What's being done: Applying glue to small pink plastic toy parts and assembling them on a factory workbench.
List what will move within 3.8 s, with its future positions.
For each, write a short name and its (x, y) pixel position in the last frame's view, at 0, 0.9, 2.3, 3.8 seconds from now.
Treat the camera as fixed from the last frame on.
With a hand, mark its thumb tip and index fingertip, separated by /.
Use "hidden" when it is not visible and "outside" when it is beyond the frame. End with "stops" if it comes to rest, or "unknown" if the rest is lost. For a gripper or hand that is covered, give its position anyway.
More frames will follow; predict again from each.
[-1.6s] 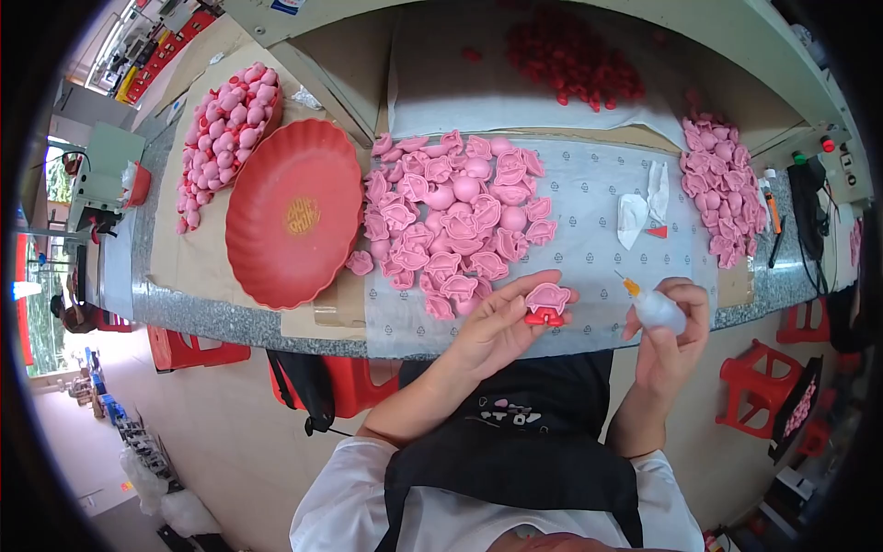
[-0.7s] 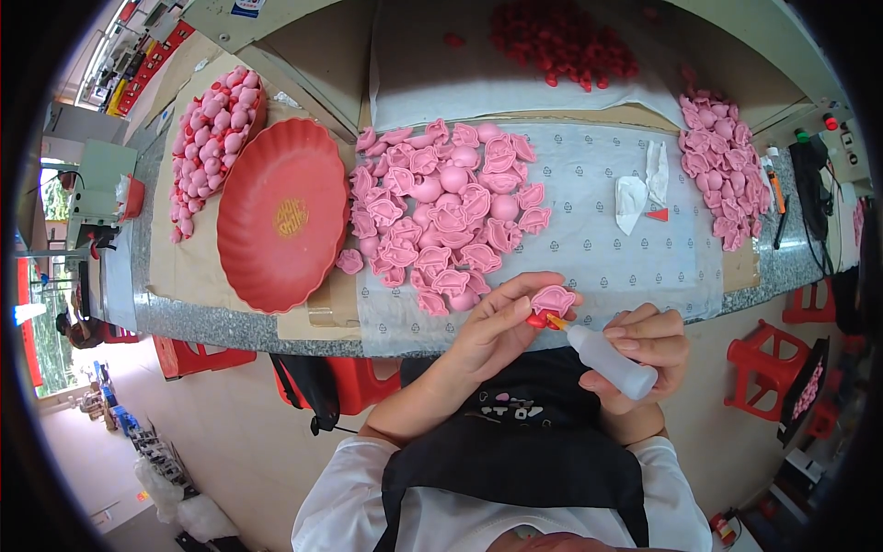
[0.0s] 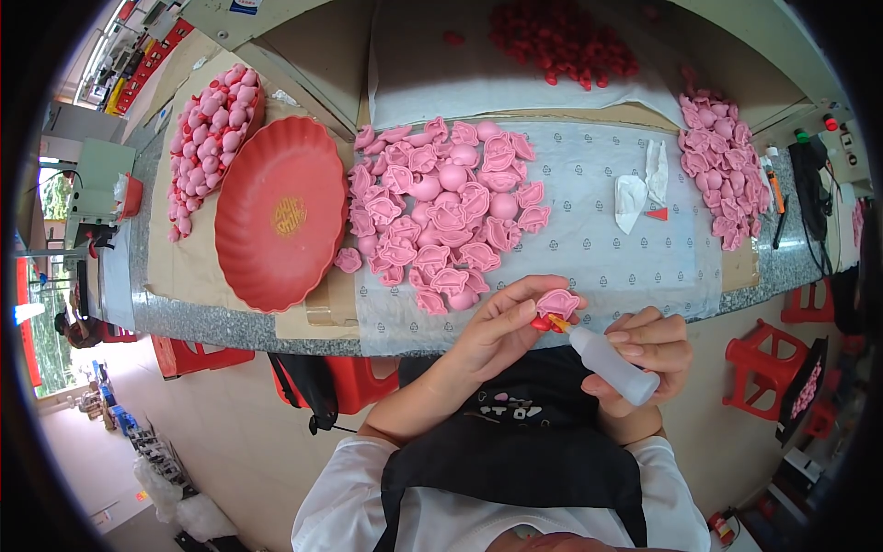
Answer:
glue bottle with orange nozzle: (611, 364) (606, 364) (627, 354) (622, 356)
right hand: (563, 389)/(619, 349) (560, 388)/(619, 353) (582, 369)/(637, 341) (574, 371)/(629, 347)

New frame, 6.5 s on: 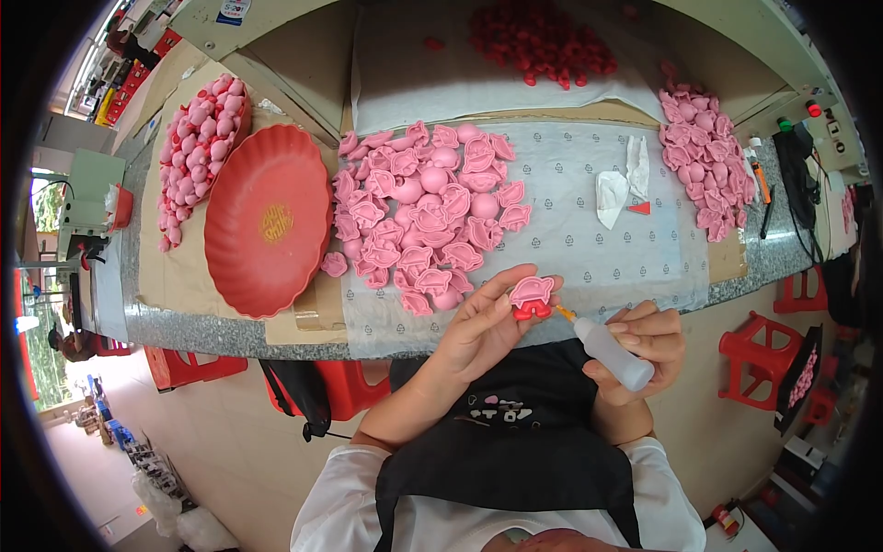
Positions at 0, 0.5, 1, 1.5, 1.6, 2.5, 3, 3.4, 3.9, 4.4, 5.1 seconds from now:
glue bottle with orange nozzle: (613, 353) (601, 367) (599, 366) (599, 368) (602, 370) (590, 362) (590, 354) (666, 254) (596, 84) (626, 109) (708, 143)
pink toy shell with red feet: (531, 295) (531, 297) (532, 298) (533, 299) (533, 299) hidden hidden (510, 289) (490, 281) (497, 265) (502, 266)
red plastic feet piece: hidden hidden hidden hidden hidden hidden hidden hidden hidden (598, 106) (590, 83)
right hand: (566, 368)/(624, 340) (556, 387)/(610, 354) (556, 388)/(610, 352) (559, 387)/(610, 355) (558, 391)/(610, 360) (549, 386)/(601, 354) (547, 376)/(603, 342) (647, 260)/(672, 235) (591, 90)/(585, 74) (610, 101)/(618, 93) (702, 150)/(701, 130)

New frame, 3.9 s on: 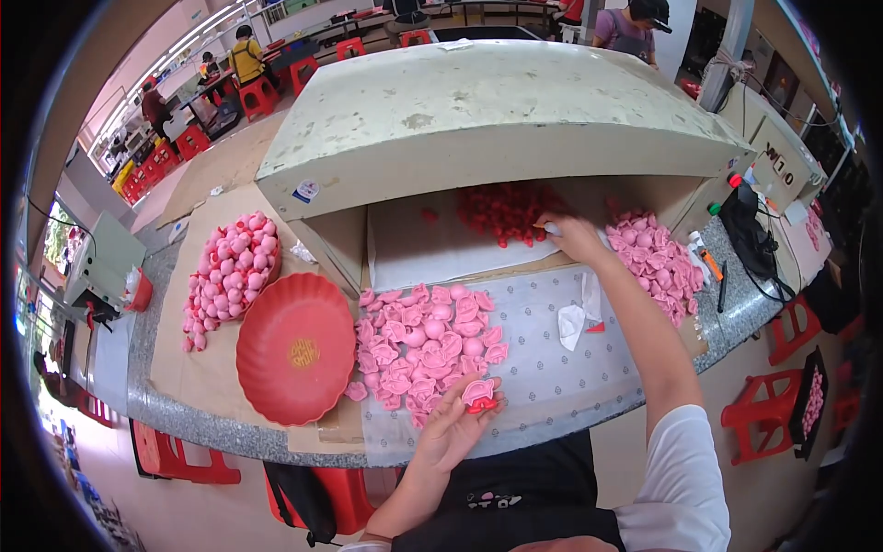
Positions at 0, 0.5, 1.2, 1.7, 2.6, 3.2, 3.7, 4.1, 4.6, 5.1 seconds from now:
glue bottle with orange nozzle: (555, 229) (577, 247) (648, 253) (650, 266) (588, 370) (567, 414) (565, 404) (567, 398) (556, 395) (563, 404)
pink toy shell with red feet: (479, 395) (483, 382) (487, 383) (490, 383) (500, 393) (519, 403) (525, 407) (529, 406) (527, 412) (525, 404)
rounded pink shell half: hidden hidden hidden hidden (569, 359) (525, 408) stops
red plastic feet piece: hidden (554, 250) (548, 232) stops
left hand: (458, 400)/(474, 371) (462, 389)/(479, 361) (463, 390)/(481, 365) (467, 390)/(483, 363) (480, 398)/(496, 371) (504, 406)/(521, 381) (513, 411)/(524, 378) (519, 416)/(525, 379) (520, 426)/(532, 395) (510, 429)/(507, 391)
right hand: (551, 235)/(545, 222) (564, 243)/(570, 235) (644, 260)/(641, 244) (641, 264)/(644, 252) (577, 372)/(584, 352) (533, 422)/(527, 393) (536, 419)/(531, 382) (538, 419)/(527, 392) (540, 406)/(521, 403) (527, 421)/(530, 393)

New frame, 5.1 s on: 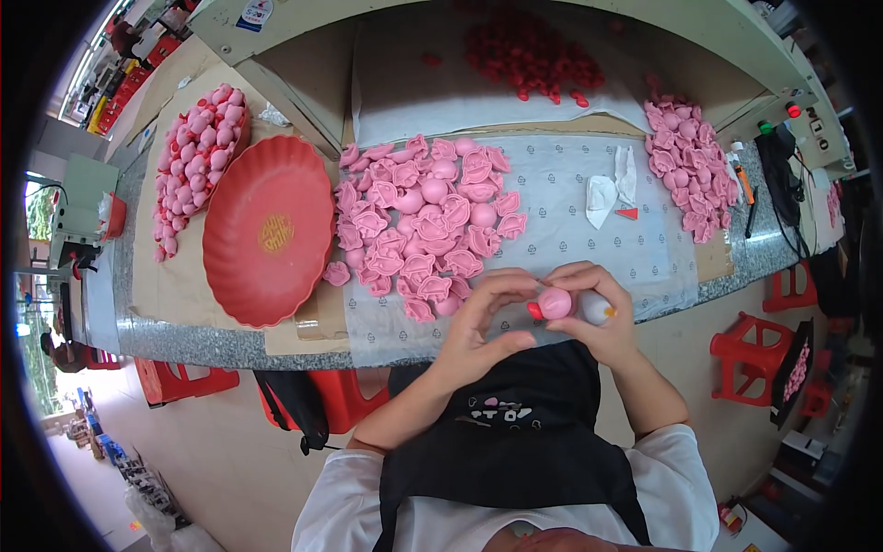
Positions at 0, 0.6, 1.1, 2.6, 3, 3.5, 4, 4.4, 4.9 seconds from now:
glue bottle with orange nozzle: (596, 309) (576, 345) (576, 326) (609, 215) (590, 281) (598, 299) (577, 322) (626, 295) (597, 304)
pink toy shell with red feet: (550, 304) (532, 324) (519, 315) (528, 287) (530, 288) (539, 307) (523, 295) (530, 278) (542, 293)
rounded pink shell half: (555, 302) (536, 323) (519, 315) (526, 283) (529, 285) (530, 281) (531, 278) (532, 275) (542, 291)
crumpled white tissue: (600, 200) (600, 200) (600, 200) (598, 201) (543, 276) (562, 297) (541, 291) (598, 280) (584, 225)
left hand: (531, 335)/(530, 284) (526, 334)/(530, 314) (493, 319)/(499, 304) (516, 289)/(534, 269) (520, 280)/(547, 267) (528, 299)/(553, 280) (535, 299)/(532, 265) (539, 289)/(531, 256) (536, 311)/(528, 278)
right hand: (550, 325)/(557, 289) (529, 336)/(547, 307) (522, 332)/(535, 310) (612, 214)/(611, 192) (560, 282)/(560, 267) (558, 309)/(556, 285) (548, 305)/(554, 285) (593, 292)/(602, 268) (549, 312)/(563, 289)

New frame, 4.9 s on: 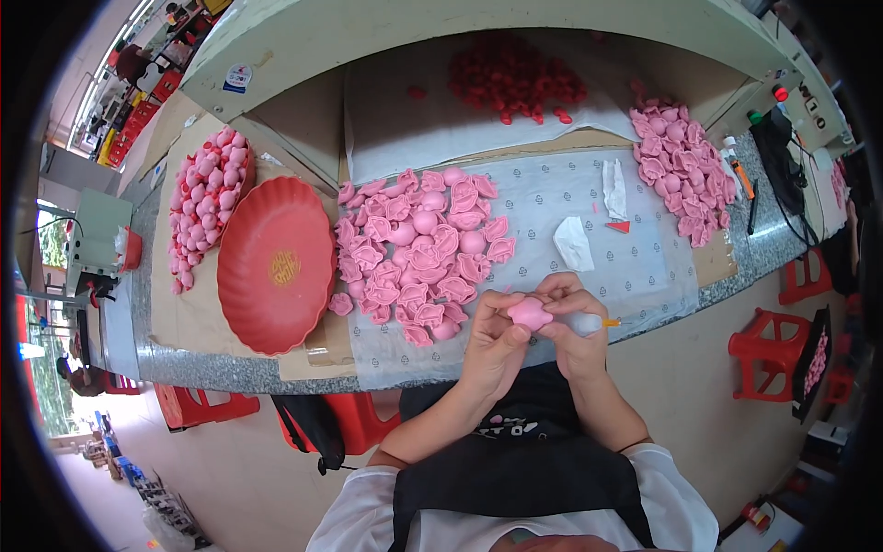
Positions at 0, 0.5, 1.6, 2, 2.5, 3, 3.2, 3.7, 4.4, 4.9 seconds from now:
glue bottle with orange nozzle: (584, 322) (589, 322) (591, 321) (579, 320) (586, 323) (567, 305) (566, 311) (568, 329) (610, 281) (537, 313)
pink toy shell with red feet: (528, 315) (538, 325) (530, 316) (528, 316) (526, 308) (531, 316) (535, 324) (524, 333) (295, 278) (252, 298)
rounded pink shell half: (528, 313) (540, 324) (530, 313) (529, 313) (525, 304) (531, 307) (537, 314) (528, 329) (295, 275) (252, 298)
left hand: (521, 333)/(514, 301) (528, 340)/(527, 319) (522, 331)/(528, 287) (528, 332)/(526, 283) (495, 295)/(529, 311) (501, 298)/(537, 317) (510, 306)/(540, 322) (504, 313)/(534, 318) (309, 286)/(293, 267) (487, 266)/(491, 234)
right hand: (537, 333)/(549, 310) (555, 334)/(561, 319) (548, 325)/(549, 292) (539, 324)/(533, 300) (546, 337)/(545, 283) (533, 327)/(523, 295) (536, 339)/(525, 305) (529, 345)/(526, 318) (577, 291)/(576, 259) (533, 301)/(521, 288)

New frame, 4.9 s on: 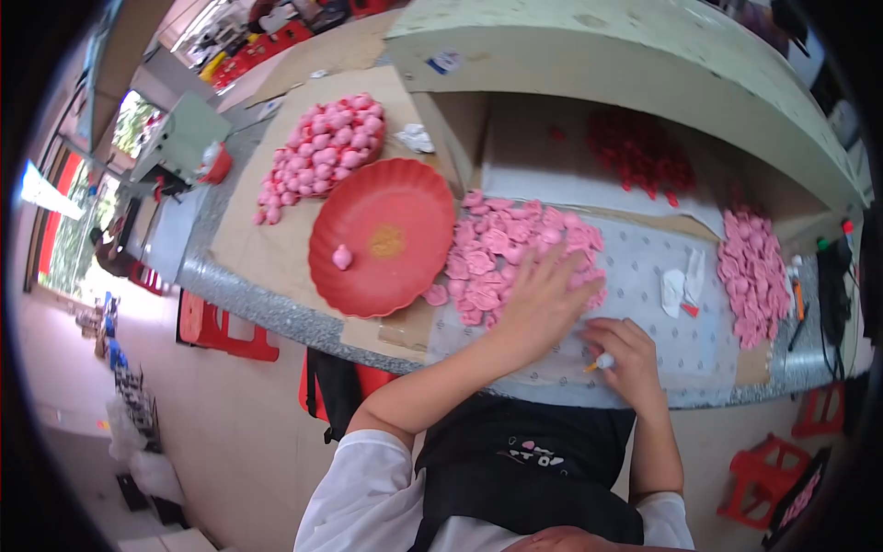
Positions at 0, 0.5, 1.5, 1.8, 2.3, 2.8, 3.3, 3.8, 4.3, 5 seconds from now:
glue bottle with orange nozzle: (604, 360) (666, 350) (691, 247) (633, 353) (633, 363) (639, 366) (628, 382) (626, 372) stops
red plastic feet piece: (672, 199) (672, 199) (669, 235) (606, 337) (613, 342) (619, 350) (614, 365) (607, 364) (607, 362) (608, 376)
hollow pink shell half: (600, 289) (607, 283) (565, 313) (588, 323) (595, 333) (609, 349) (605, 358) (597, 356) (590, 353) (602, 361)
left hand: (579, 306)/(593, 280) (606, 302)/(610, 288) (568, 316)/(565, 298) (586, 331)/(584, 311) (590, 342)/(591, 329) (597, 357)/(601, 345) (594, 362)/(601, 348) (595, 358)/(594, 350) (599, 354)/(596, 349) (587, 383)/(605, 345)
right hand: (604, 349)/(600, 335) (650, 359)/(670, 330) (668, 250)/(676, 243) (612, 349)/(613, 333) (607, 354)/(618, 334) (606, 361)/(616, 339) (599, 367)/(611, 354) (591, 372)/(600, 357) (592, 367)/(601, 356) (611, 383)/(622, 363)

